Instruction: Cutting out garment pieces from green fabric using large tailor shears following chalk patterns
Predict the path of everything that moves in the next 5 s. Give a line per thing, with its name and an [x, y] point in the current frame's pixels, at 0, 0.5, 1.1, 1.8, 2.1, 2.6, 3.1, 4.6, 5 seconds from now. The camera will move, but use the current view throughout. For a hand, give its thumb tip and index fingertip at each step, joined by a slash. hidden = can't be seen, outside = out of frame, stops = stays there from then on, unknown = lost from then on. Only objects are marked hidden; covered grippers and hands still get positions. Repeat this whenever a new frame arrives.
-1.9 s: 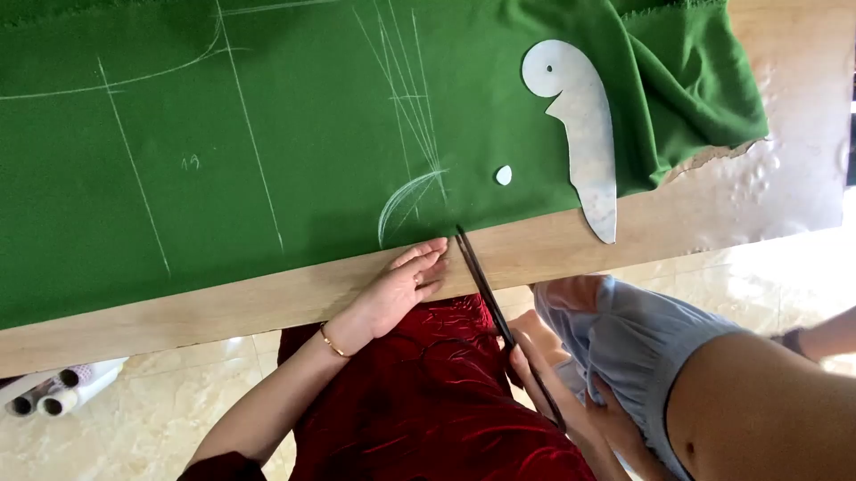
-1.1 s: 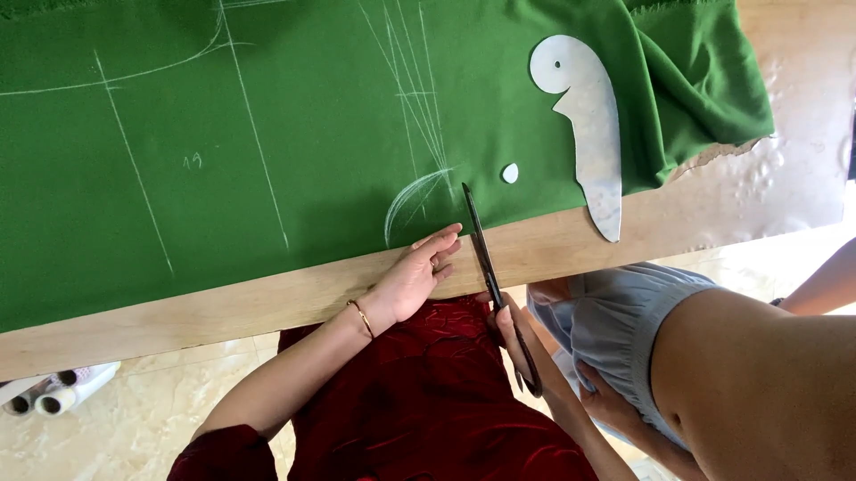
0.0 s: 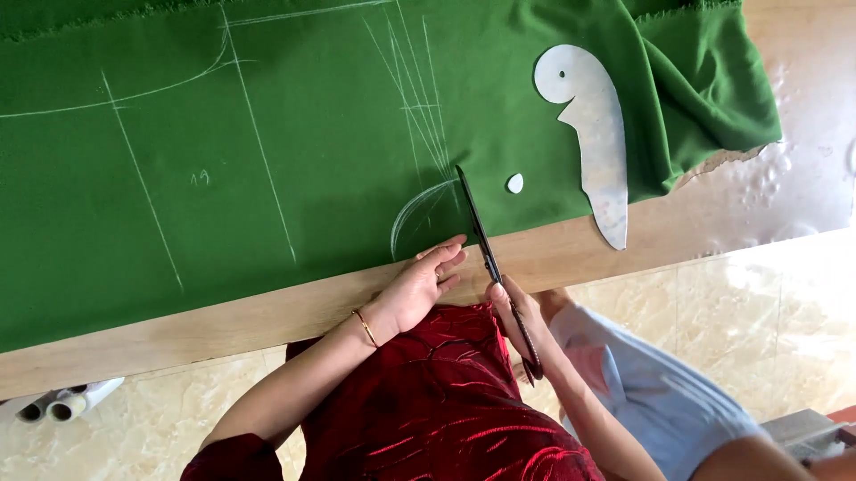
large black tailor shears: [494, 270] [494, 270] [492, 272] [497, 376] [490, 389] [484, 387] [482, 385] [489, 365] [502, 330]
left hand: [460, 245]/[465, 234] [459, 246]/[466, 234] [461, 247]/[464, 236] [443, 259]/[448, 251] [465, 291]/[466, 281] [470, 306]/[470, 301] [469, 305]/[471, 302] [475, 313]/[474, 311] [453, 268]/[455, 261]
right hand: [496, 283]/[488, 301] [495, 283]/[486, 301] [491, 287]/[487, 290] [493, 401]/[483, 392] [481, 420]/[468, 405] [470, 412]/[464, 397] [469, 411]/[463, 396] [479, 397]/[472, 377] [508, 364]/[488, 358]

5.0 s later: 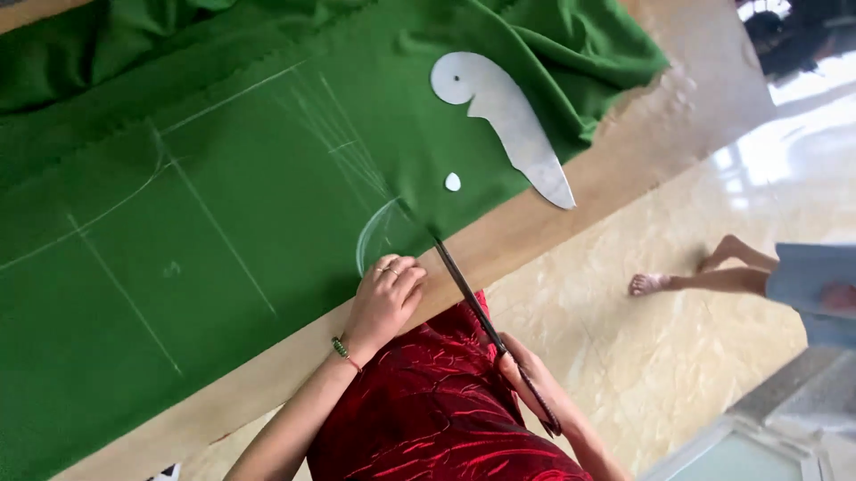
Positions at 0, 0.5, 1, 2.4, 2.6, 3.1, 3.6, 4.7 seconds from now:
large black tailor shears: [487, 325] [489, 282] [494, 273] [461, 270] stops
left hand: [423, 284]/[423, 276] [402, 268]/[414, 239] [403, 239]/[400, 232] [410, 245]/[405, 236] [411, 244]/[406, 238] [411, 247]/[407, 237] [412, 248]/[408, 241] [412, 249]/[410, 244]
right hand: [499, 353]/[485, 356] [504, 299]/[486, 313] [508, 286]/[487, 283] [470, 281]/[454, 299] [468, 282]/[454, 301] [468, 285]/[453, 289] [468, 278]/[455, 286] [472, 278]/[464, 306]

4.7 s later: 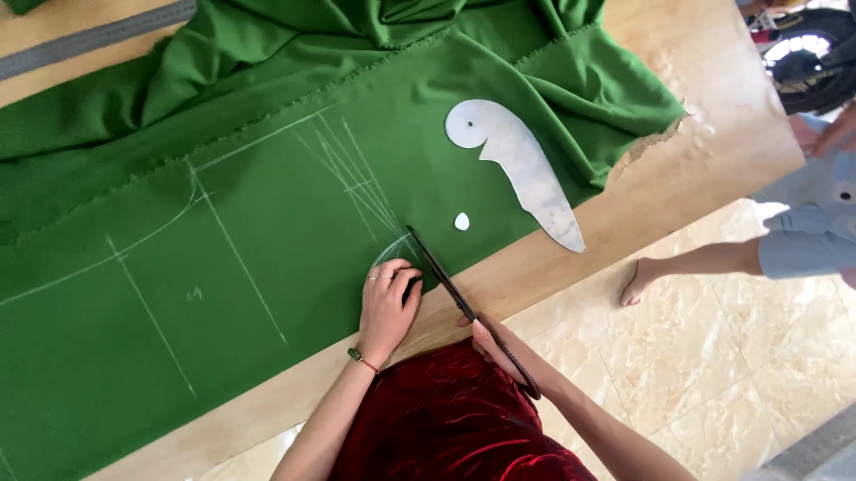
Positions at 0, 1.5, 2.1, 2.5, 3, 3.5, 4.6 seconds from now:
large black tailor shears: [467, 310] [465, 306] [465, 303] [463, 300] [460, 294] stops
left hand: [420, 283]/[418, 278] [437, 288]/[412, 273] [405, 278]/[410, 273] [411, 279]/[411, 274] stops
right hand: [474, 318]/[467, 344] [473, 320]/[455, 330] [474, 317]/[454, 326] [474, 310]/[455, 320] stops

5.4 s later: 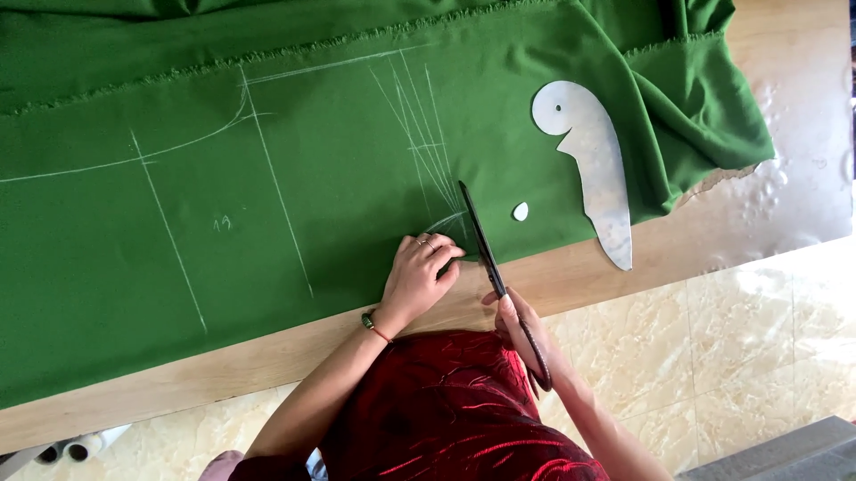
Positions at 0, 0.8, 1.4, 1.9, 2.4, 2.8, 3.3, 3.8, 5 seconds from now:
large black tailor shears: [498, 282] [496, 282] [496, 279] [497, 278] [497, 278] [494, 270] [492, 264] [488, 251] [478, 225]
left hand: [456, 262]/[459, 258] [456, 262]/[459, 259] [456, 263]/[459, 259] [469, 263]/[464, 254] [453, 238]/[429, 190] stops
right hand: [506, 294]/[483, 302] [504, 296]/[484, 305] [504, 293]/[484, 303] [504, 292]/[483, 301] [505, 291]/[484, 301] [502, 284]/[481, 296] [495, 278]/[484, 296] [492, 262]/[481, 285] [483, 231]/[469, 258]

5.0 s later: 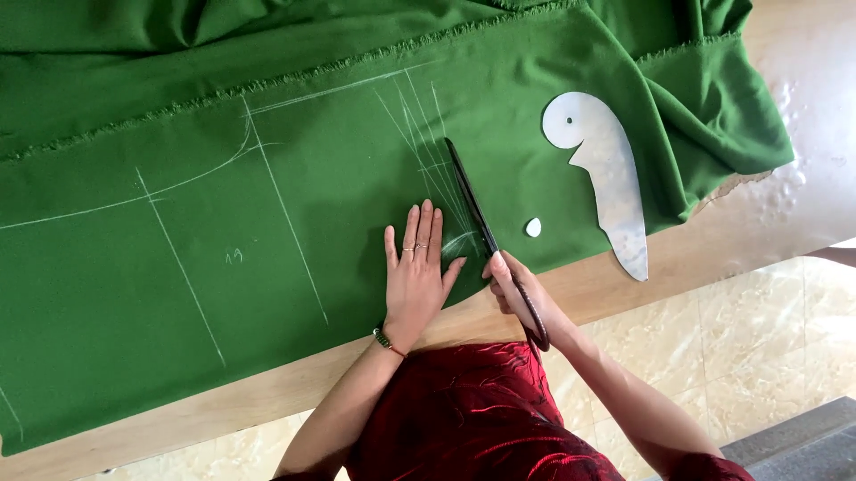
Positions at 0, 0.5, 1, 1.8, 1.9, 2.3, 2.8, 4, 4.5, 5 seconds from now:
large black tailor shears: [491, 244] [482, 223] [473, 194] [466, 174] [465, 173] [464, 162] [530, 276] [504, 285] [538, 129] [529, 63]
left hand: [466, 257]/[439, 210] [465, 257]/[439, 210] [465, 258]/[438, 210] [464, 257]/[439, 209] [465, 256]/[439, 209] [465, 256]/[440, 210] [467, 260]/[444, 213] [426, 245]/[382, 207] [438, 98]/[411, 87] [415, 94]/[409, 98]
right hand: [497, 252]/[483, 278] [487, 228]/[476, 257] [475, 196]/[465, 228] [466, 170]/[460, 208] [466, 169]/[460, 206] [462, 152]/[458, 194] [533, 293]/[512, 303] [510, 300]/[488, 301] [555, 123]/[530, 144] [554, 34]/[546, 96]

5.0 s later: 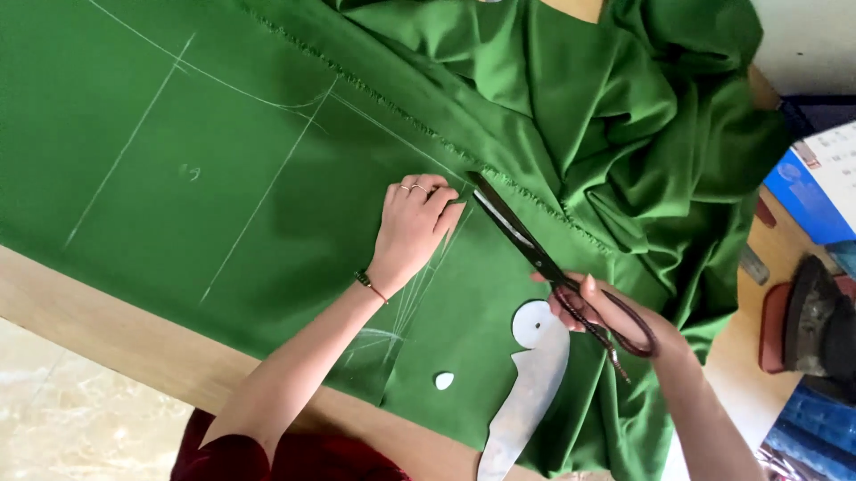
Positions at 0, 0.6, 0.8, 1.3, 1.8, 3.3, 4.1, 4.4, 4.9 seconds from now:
large black tailor shears: [551, 270] [546, 210] [544, 208] [545, 207] [519, 191] [458, 152] [448, 146] [495, 206] [405, 383]
left hand: [457, 203]/[451, 200] [461, 199]/[455, 195] [459, 197]/[455, 196] [458, 196]/[455, 194] [456, 200]/[455, 197] [452, 195]/[451, 194] [455, 200]/[455, 196] [460, 200]/[459, 194] [344, 272]/[347, 256]
right hand: [585, 274]/[541, 301] [566, 236]/[531, 214] [563, 234]/[531, 214] [555, 230]/[534, 220] [523, 211]/[513, 209] [457, 175]/[467, 185] [450, 165]/[471, 181] [499, 238]/[489, 238] [433, 419]/[381, 395]

